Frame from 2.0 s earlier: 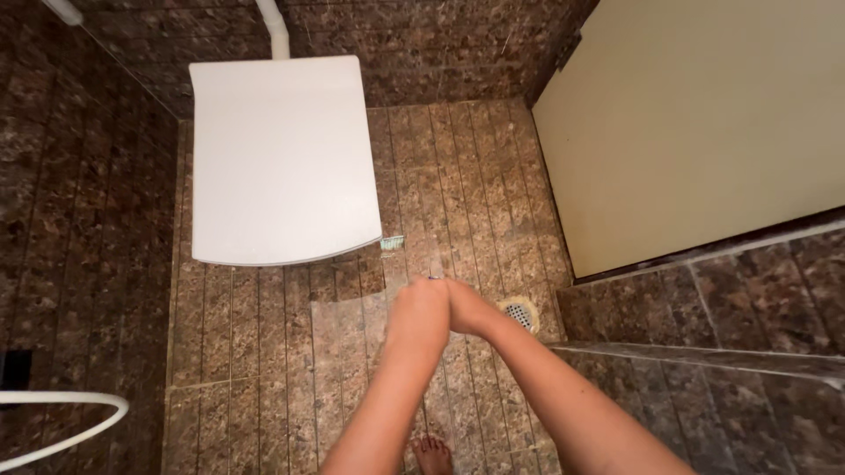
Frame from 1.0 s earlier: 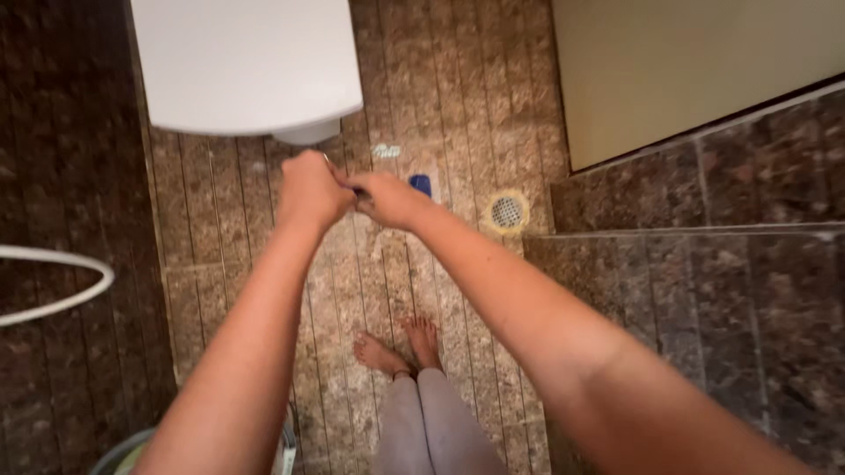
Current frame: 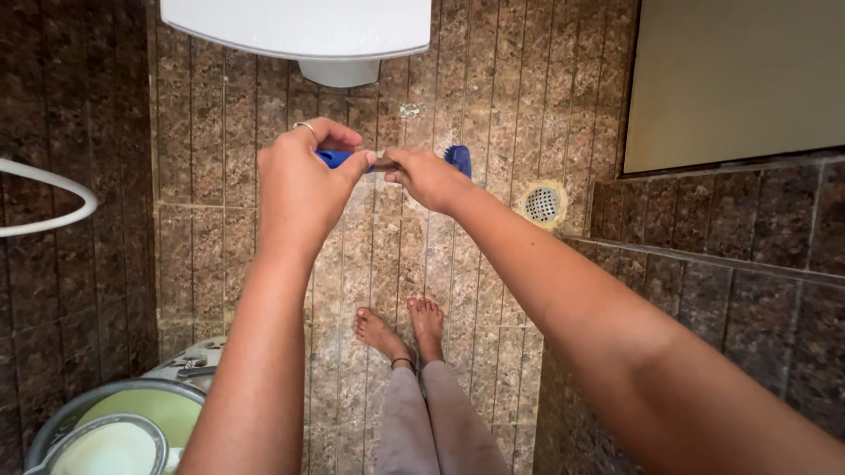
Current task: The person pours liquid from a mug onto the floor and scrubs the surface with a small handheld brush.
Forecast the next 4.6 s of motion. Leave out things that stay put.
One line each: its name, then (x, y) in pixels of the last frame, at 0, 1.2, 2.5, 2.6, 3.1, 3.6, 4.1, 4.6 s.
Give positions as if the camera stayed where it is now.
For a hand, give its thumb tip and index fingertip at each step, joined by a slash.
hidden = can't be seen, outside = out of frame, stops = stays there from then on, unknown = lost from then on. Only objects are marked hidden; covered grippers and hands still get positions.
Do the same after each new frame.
long-handled blue scrub brush: (393, 162) (393, 183) (405, 179) (364, 185) (405, 175) (328, 173) (305, 127) (415, 132)
left hand: (368, 154)/(353, 143) (321, 191)/(328, 193) (358, 184)/(345, 191) (303, 191)/(294, 201) (356, 185)/(358, 197) (261, 182)/(266, 170) (237, 116)/(234, 115) (387, 132)/(373, 123)
right hand: (384, 178)/(384, 163) (386, 196)/(387, 204) (395, 182)/(399, 195) (364, 191)/(366, 211) (401, 183)/(404, 193) (329, 180)/(329, 188) (318, 147)/(319, 150) (421, 152)/(404, 145)

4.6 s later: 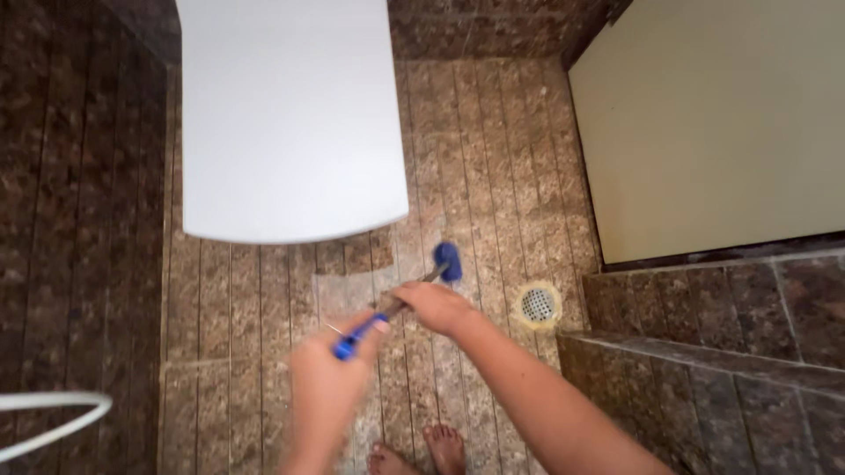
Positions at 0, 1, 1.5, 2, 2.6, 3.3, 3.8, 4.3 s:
long-handled blue scrub brush: (403, 298) (477, 227) (509, 247) (515, 211) (521, 188) (515, 219) (514, 216) (546, 129)
left hand: (381, 325)/(367, 313) (523, 228)/(514, 235) (540, 262)/(527, 269) (553, 204)/(543, 215) (534, 250)/(522, 246) (520, 281)/(509, 290) (523, 288)/(510, 282) (575, 174)/(555, 172)
right hand: (409, 304)/(392, 299) (484, 251)/(483, 240) (498, 275)/(493, 268) (509, 246)/(500, 239) (510, 227)/(502, 221) (508, 271)/(500, 270) (507, 266)/(508, 264) (537, 134)/(539, 149)

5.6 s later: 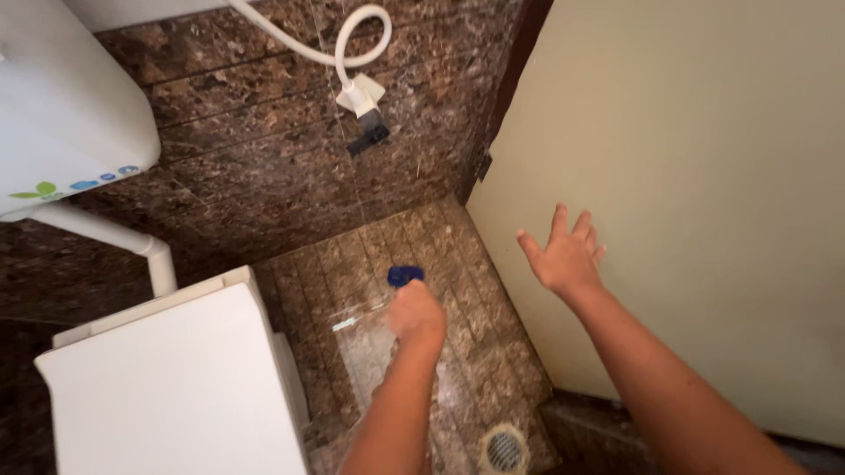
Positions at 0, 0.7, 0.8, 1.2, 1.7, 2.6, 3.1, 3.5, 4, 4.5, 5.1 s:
long-handled blue scrub brush: (409, 288) (415, 281) (415, 282) (411, 282) (416, 312) (421, 291) (437, 288) (442, 308) (452, 283) (462, 266) (452, 280)
left hand: (421, 296)/(421, 295) (412, 292)/(409, 296) (412, 294)/(407, 299) (411, 298)/(406, 301) (419, 352)/(419, 355) (425, 347)/(425, 347) (452, 349)/(450, 318) (451, 361)/(447, 334) (464, 334)/(457, 315) (455, 348)/(448, 334) (451, 325)/(443, 318)
right hand: (518, 234)/(563, 202) (504, 246)/(549, 220) (504, 244)/(547, 219) (491, 241)/(534, 211) (473, 239)/(513, 205) (419, 296)/(445, 259) (417, 325)/(428, 306) (417, 360)/(422, 364) (430, 340)/(434, 345) (441, 311)/(447, 314) (425, 314)/(427, 320)

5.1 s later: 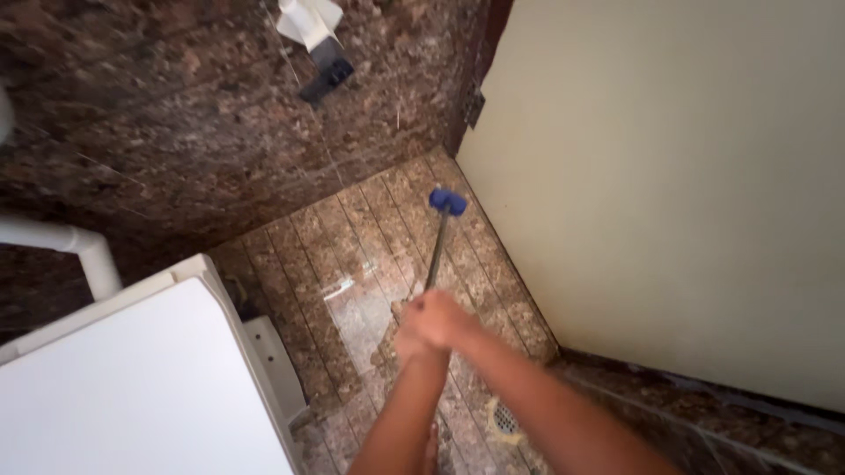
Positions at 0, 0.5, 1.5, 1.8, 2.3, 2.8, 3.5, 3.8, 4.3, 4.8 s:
long-handled blue scrub brush: (434, 264) (386, 246) (403, 250) (405, 246) (400, 248) (399, 249) (395, 247) stops
left hand: (439, 312)/(430, 304) (356, 277)/(351, 269) (398, 279)/(387, 261) (388, 278)/(382, 266) (380, 283)/(373, 271) (378, 281)/(369, 270) (374, 290)/(369, 281) stops
right hand: (407, 309)/(411, 314) (328, 246)/(340, 260) (380, 243)/(388, 250) (370, 250)/(371, 253) (358, 253)/(366, 261) (357, 256)/(378, 265) (352, 259)/(366, 268) (353, 260)/(367, 275) (347, 258)/(360, 269) (344, 259)/(361, 279)

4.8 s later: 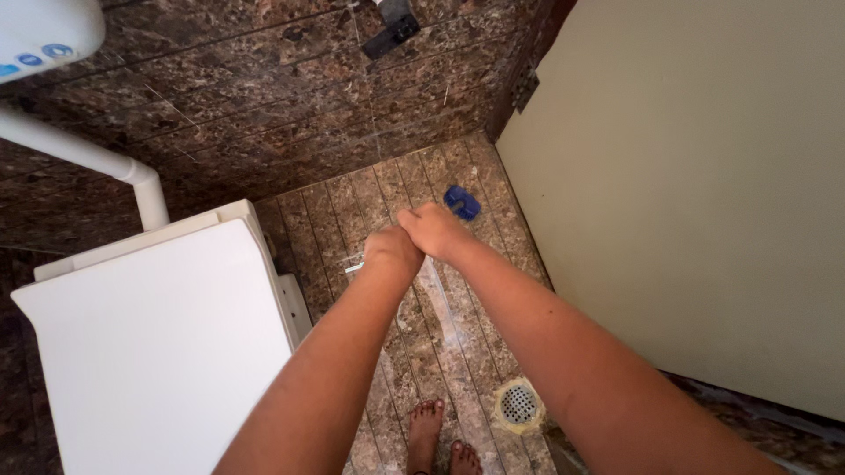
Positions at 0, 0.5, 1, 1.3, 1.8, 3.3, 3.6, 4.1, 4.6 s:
long-handled blue scrub brush: (444, 215) (442, 214) (415, 216) (410, 214) (367, 208) (382, 214) (445, 257) (305, 215) (350, 244)
left hand: (412, 251)/(407, 244) (410, 252)/(407, 245) (360, 243)/(362, 240) (363, 232)/(368, 233) (324, 202)/(316, 195) (336, 219)/(339, 205) (401, 253)/(411, 246) (250, 224)/(248, 215) (351, 301)/(357, 328)
right hand: (401, 212)/(411, 238) (400, 212)/(410, 227) (382, 213)/(371, 223) (394, 235)/(385, 221) (362, 223)/(352, 215) (370, 227)/(363, 216) (439, 267)/(439, 259) (317, 227)/(287, 215) (356, 291)/(330, 287)

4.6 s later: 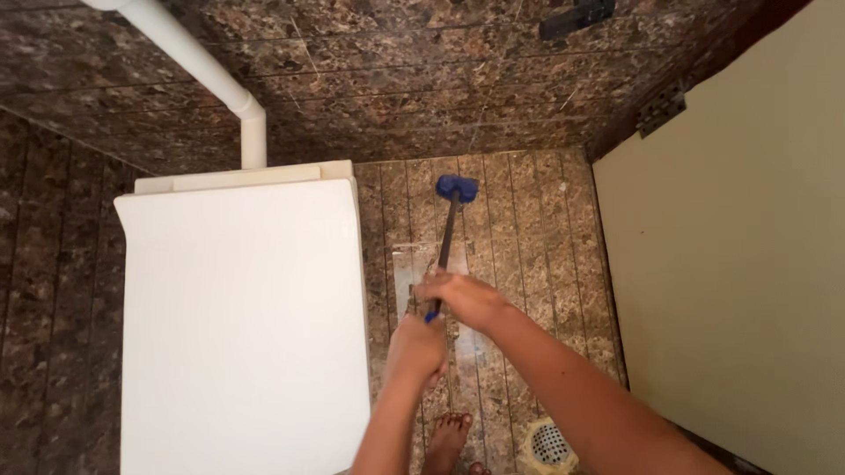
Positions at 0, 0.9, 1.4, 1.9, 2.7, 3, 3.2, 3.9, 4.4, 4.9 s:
long-handled blue scrub brush: (445, 253) (427, 294) (450, 305) (487, 315) (527, 335) (545, 347) (571, 325) (528, 287) (581, 318) (474, 267)
left hand: (437, 313)/(435, 342) (439, 392)/(428, 384) (448, 397)/(436, 391) (475, 403)/(456, 389) (498, 424)/(484, 388) (507, 365)/(504, 357) (544, 331)/(539, 318) (526, 272)/(524, 269) (610, 299)/(604, 310) (460, 250)/(464, 256)
right hand: (438, 302)/(411, 291) (496, 355)/(479, 333) (520, 410)/(505, 385) (533, 416)/(518, 392) (547, 402)/(521, 366) (528, 387)/(506, 344) (545, 332)/(539, 307) (515, 288)/(507, 267) (571, 317)/(574, 296) (466, 276)/(455, 263)

